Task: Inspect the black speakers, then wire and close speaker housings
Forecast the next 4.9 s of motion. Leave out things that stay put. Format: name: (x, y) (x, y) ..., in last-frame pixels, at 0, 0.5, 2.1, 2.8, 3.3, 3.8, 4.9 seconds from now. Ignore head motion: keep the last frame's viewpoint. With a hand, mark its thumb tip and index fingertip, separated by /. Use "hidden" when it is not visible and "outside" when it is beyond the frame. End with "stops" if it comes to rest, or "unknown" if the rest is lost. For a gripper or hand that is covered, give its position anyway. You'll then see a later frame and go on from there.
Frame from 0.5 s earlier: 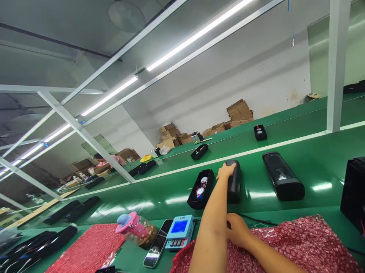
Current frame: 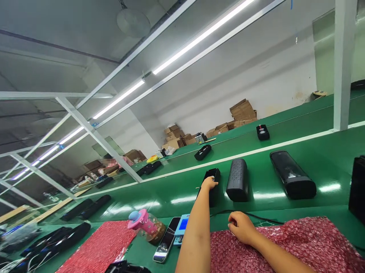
open black speaker housing with two drivers: (212, 188) (206, 185) hidden outside stops
left hand: (218, 178)/(215, 177) (208, 171)/(208, 178) outside unknown

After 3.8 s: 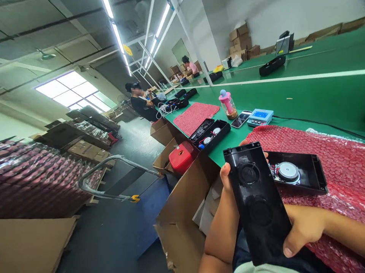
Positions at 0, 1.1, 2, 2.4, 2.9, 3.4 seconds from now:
black speaker cover panel: (259, 206) hidden (257, 199) (261, 201) stops
left hand: (228, 163)/(249, 143) (238, 159)/(232, 150) (242, 167)/(233, 159) (244, 171)/(235, 162) (247, 171)/(236, 162) (245, 175)/(236, 163)

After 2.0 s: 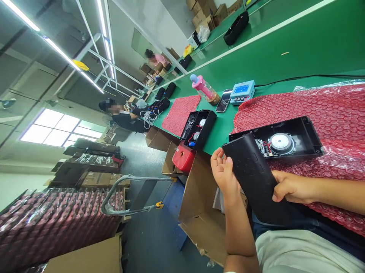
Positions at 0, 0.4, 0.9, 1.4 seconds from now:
left hand: (230, 156)/(219, 151) (230, 162)/(219, 155) (233, 161)/(221, 154) (231, 166)/(220, 155)
right hand: (277, 201)/(250, 187) (271, 182)/(255, 186) (271, 179)/(255, 185) (276, 183)/(256, 185)

